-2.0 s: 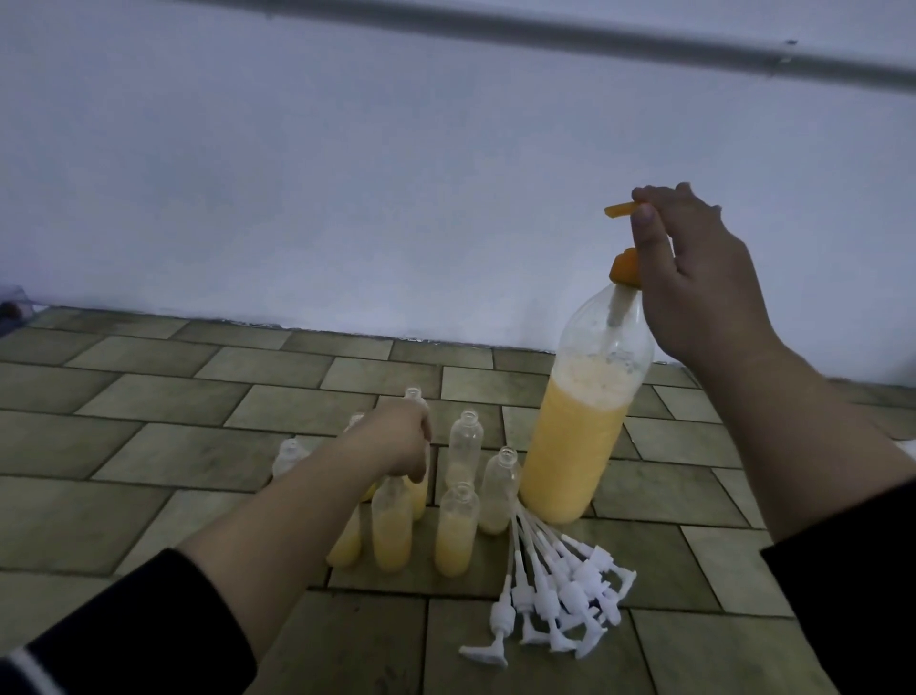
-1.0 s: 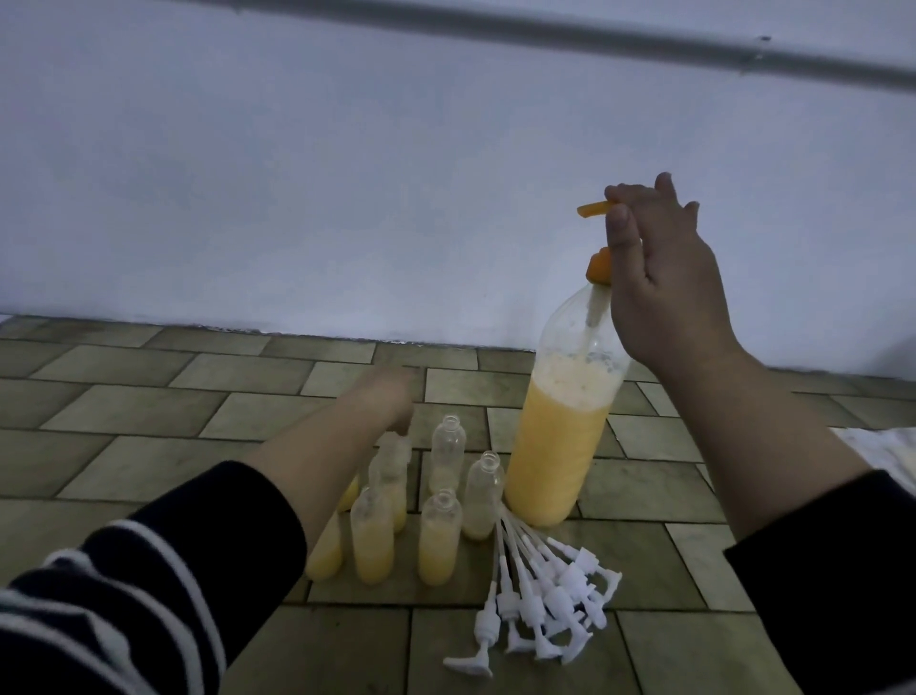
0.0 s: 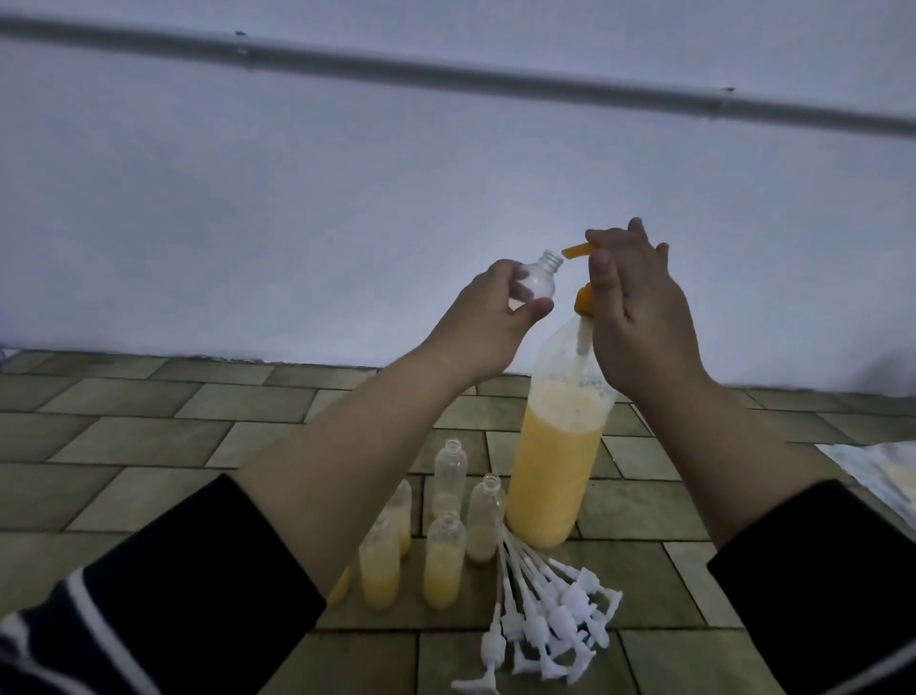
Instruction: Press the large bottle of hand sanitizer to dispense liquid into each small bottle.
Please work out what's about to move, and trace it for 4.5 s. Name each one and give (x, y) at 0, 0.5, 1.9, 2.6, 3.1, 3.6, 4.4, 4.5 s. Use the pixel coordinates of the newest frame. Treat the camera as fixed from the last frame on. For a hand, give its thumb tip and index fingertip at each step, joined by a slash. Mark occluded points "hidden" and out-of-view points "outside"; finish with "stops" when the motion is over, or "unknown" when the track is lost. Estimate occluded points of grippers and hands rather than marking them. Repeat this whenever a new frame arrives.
small clear plastic bottle: (527, 289) (518, 293) (541, 277) (539, 294) (534, 293) (536, 294) (539, 284) (540, 295)
left hand: (549, 296)/(531, 273) (540, 305)/(531, 261) (562, 285)/(554, 245) (562, 306)/(553, 273) (557, 303)/(549, 271) (560, 305)/(551, 273) (564, 298)/(555, 260) (562, 308)/(553, 273)
right hand: (600, 252)/(582, 237) (602, 253)/(583, 237) (594, 257)/(589, 241) (597, 273)/(583, 261) (589, 267)/(580, 254) (593, 270)/(579, 262) (611, 259)/(587, 251) (608, 269)/(585, 265)

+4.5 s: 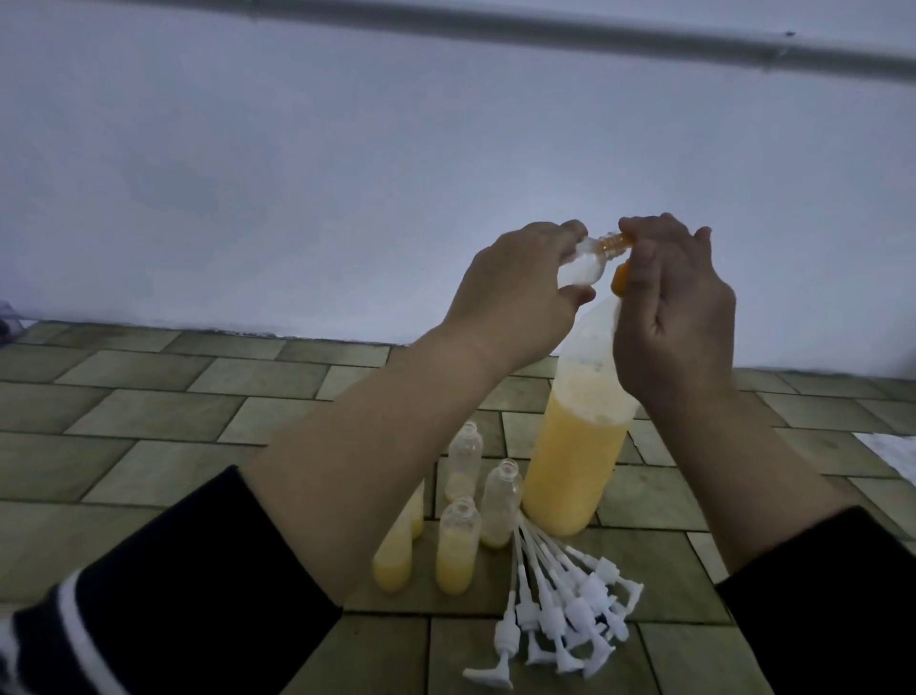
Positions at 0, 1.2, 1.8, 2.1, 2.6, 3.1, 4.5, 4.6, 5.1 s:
small clear plastic bottle: (575, 267) (567, 252) (413, 390) (408, 422) hidden hidden hidden hidden hidden
small clear plastic bottle: (464, 460) (464, 460) (464, 460) (464, 460) (464, 460) (460, 463) (561, 248) (563, 242) (579, 240)
left hand: (593, 283)/(585, 243) (595, 261)/(587, 213) (448, 371)/(431, 348) (434, 417)/(424, 398) (440, 438)/(444, 395) (473, 462)/(479, 423) (580, 262)/(567, 218) (581, 257)/(574, 209) (592, 256)/(590, 208)
right hand: (651, 238)/(621, 234) (658, 205)/(621, 212) (635, 227)/(637, 196) (623, 234)/(636, 201) (621, 227)/(639, 180) (618, 231)/(631, 193) (633, 219)/(616, 203) (631, 218)/(612, 207) (672, 208)/(628, 208)

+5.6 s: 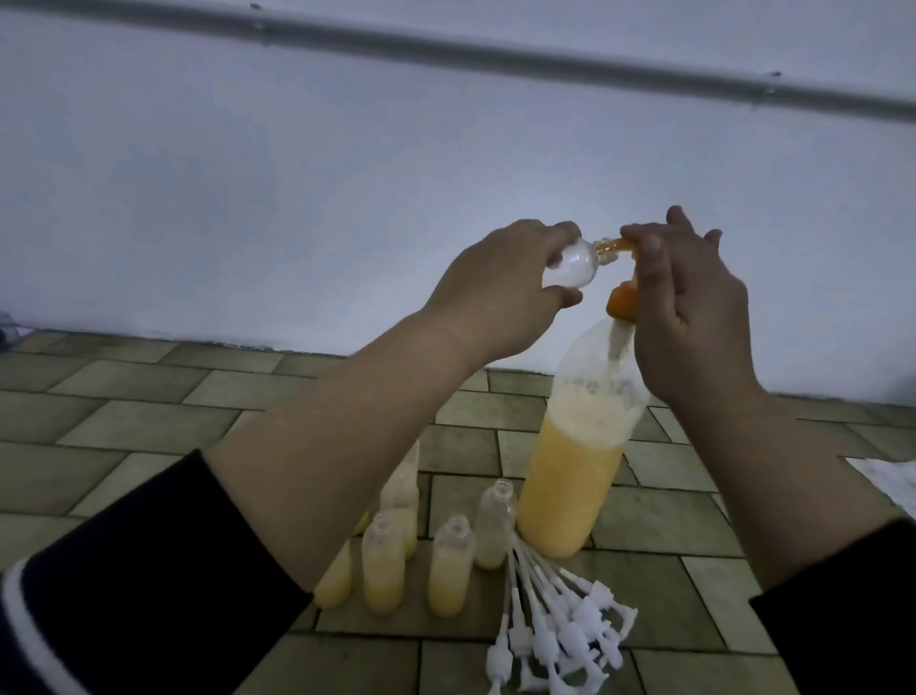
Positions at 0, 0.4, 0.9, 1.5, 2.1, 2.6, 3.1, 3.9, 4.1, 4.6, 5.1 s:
small clear plastic bottle: (567, 268) (569, 269) (536, 294) (560, 277) (574, 272) (576, 275) (579, 278) (572, 289) (577, 285) (574, 298) (572, 303)
left hand: (579, 281)/(580, 241) (583, 281)/(585, 234) (556, 307)/(549, 269) (587, 293)/(570, 249) (595, 287)/(581, 240) (596, 288)/(586, 251) (600, 293)/(589, 244) (590, 302)/(584, 262) (597, 297)/(589, 254) (602, 305)/(591, 259) (602, 309)/(588, 268)
right hand: (653, 239)/(618, 244) (668, 225)/(618, 245) (654, 253)/(625, 236) (647, 247)/(615, 233) (651, 242)/(620, 233) (648, 249)/(628, 231) (652, 252)/(632, 236) (639, 264)/(617, 251) (643, 261)/(625, 251) (640, 274)/(624, 260) (633, 272)/(618, 263)

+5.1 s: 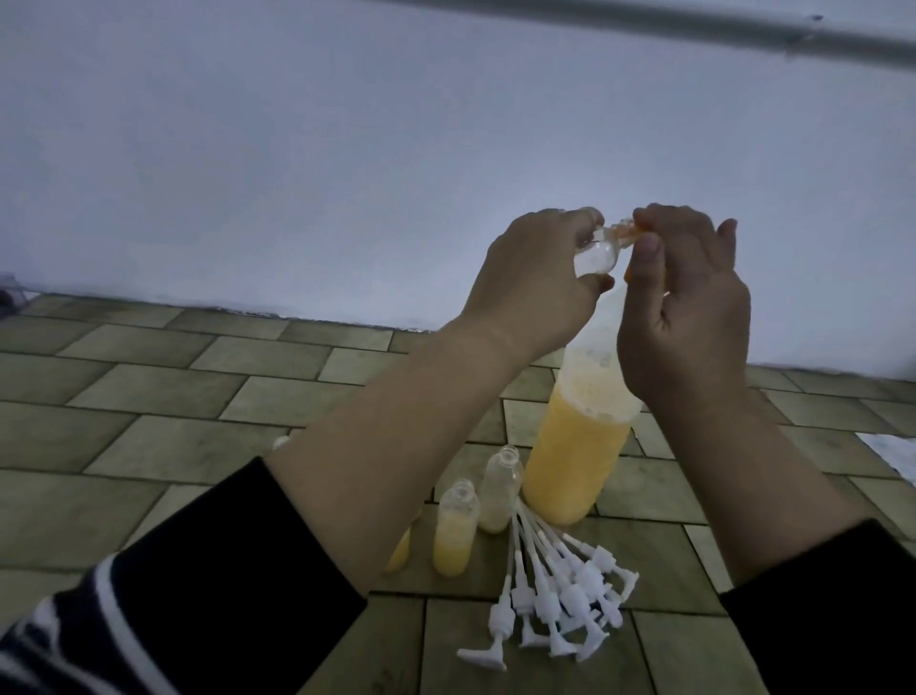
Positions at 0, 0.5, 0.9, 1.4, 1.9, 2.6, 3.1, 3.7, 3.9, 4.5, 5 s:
small clear plastic bottle: (590, 258) (594, 247) (595, 257) (541, 272) (482, 395) (460, 437) stops
small clear plastic bottle: (499, 489) (499, 489) (499, 489) (499, 489) (499, 489) (499, 489) (501, 494) (518, 308) (552, 288) (581, 233) (594, 221)
left hand: (618, 270)/(604, 226) (617, 264)/(604, 217) (616, 266)/(605, 224) (590, 253)/(572, 225) (506, 392)/(488, 363) (468, 423)/(476, 389) (513, 499)/(508, 452) (539, 290)/(513, 280) (587, 259)/(560, 258) (620, 238)/(587, 207) (626, 234)/(597, 196)
right hand: (655, 228)/(637, 220) (656, 225)/(635, 218) (653, 240)/(639, 218) (696, 149)/(648, 202) (661, 192)/(653, 173) (654, 202)/(656, 177) (661, 200)/(655, 177) (667, 204)/(652, 186) (665, 211)/(654, 185) (655, 212)/(651, 186) (675, 207)/(661, 186)

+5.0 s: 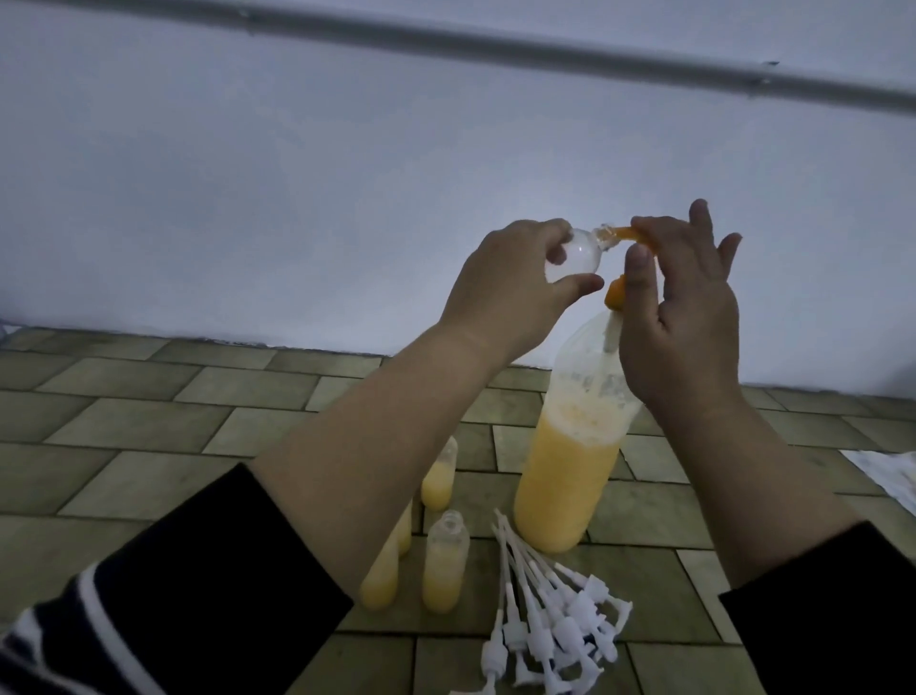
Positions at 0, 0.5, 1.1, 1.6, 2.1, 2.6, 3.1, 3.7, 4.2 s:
small clear plastic bottle: (570, 258) (566, 259) (565, 275) (565, 271) (569, 266) (570, 265) (571, 263) (574, 273) (570, 279)
left hand: (602, 269)/(573, 232) (599, 272)/(577, 241) (593, 289)/(573, 253) (593, 287)/(572, 251) (594, 281)/(577, 240) (595, 281)/(578, 240) (595, 280)/(575, 238) (599, 285)/(578, 250) (591, 289)/(576, 255)
right hand: (645, 244)/(633, 223) (640, 243)/(627, 227) (627, 270)/(620, 244) (631, 256)/(614, 246) (653, 247)/(619, 242) (648, 254)/(629, 232) (651, 247)/(625, 233) (637, 261)/(625, 241) (623, 265)/(618, 247)

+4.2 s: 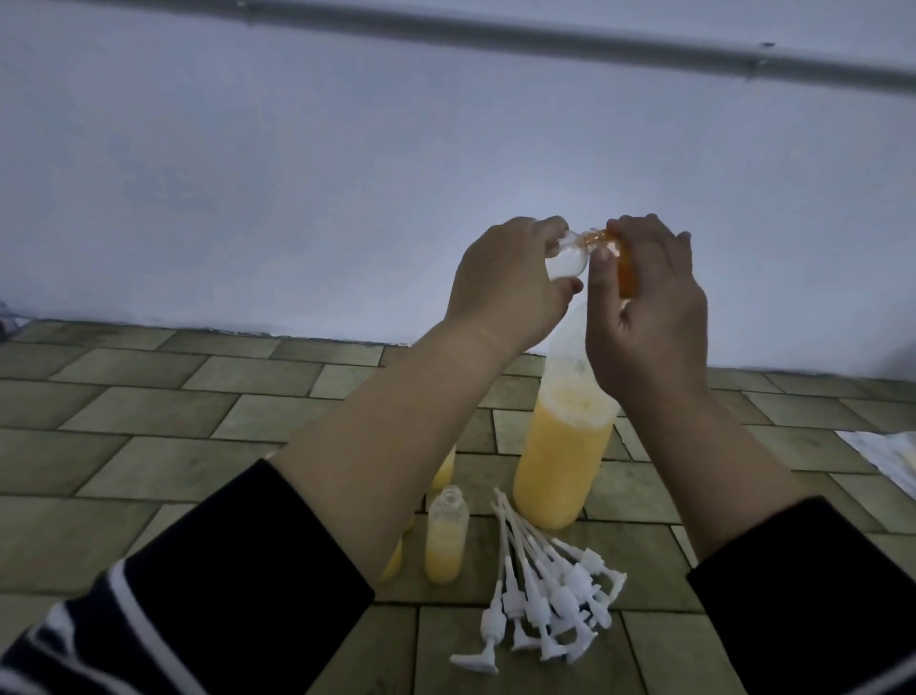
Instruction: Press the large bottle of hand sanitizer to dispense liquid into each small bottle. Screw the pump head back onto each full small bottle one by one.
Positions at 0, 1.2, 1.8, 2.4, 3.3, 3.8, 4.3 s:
small clear plastic bottle: (563, 259) (550, 248) (457, 450) (459, 480) (451, 483) stops
small clear plastic bottle: hidden hidden (283, 494) (283, 494) (283, 494) (283, 500) (241, 478)
white pump head with tube: hidden hidden hidden hidden hidden (541, 594) (466, 495)
left hand: (583, 270)/(569, 237) (580, 267)/(553, 220) (498, 445)/(475, 404) (466, 472)/(473, 431) (279, 535)/(246, 477) (302, 517)/(287, 487) (274, 502)/(254, 450)
right hand: (611, 244)/(609, 228) (634, 201)/(597, 243) (655, 486)/(614, 441) (590, 603)/(574, 555) (517, 594)/(533, 597) (509, 596)/(526, 544) (472, 528)/(475, 489)

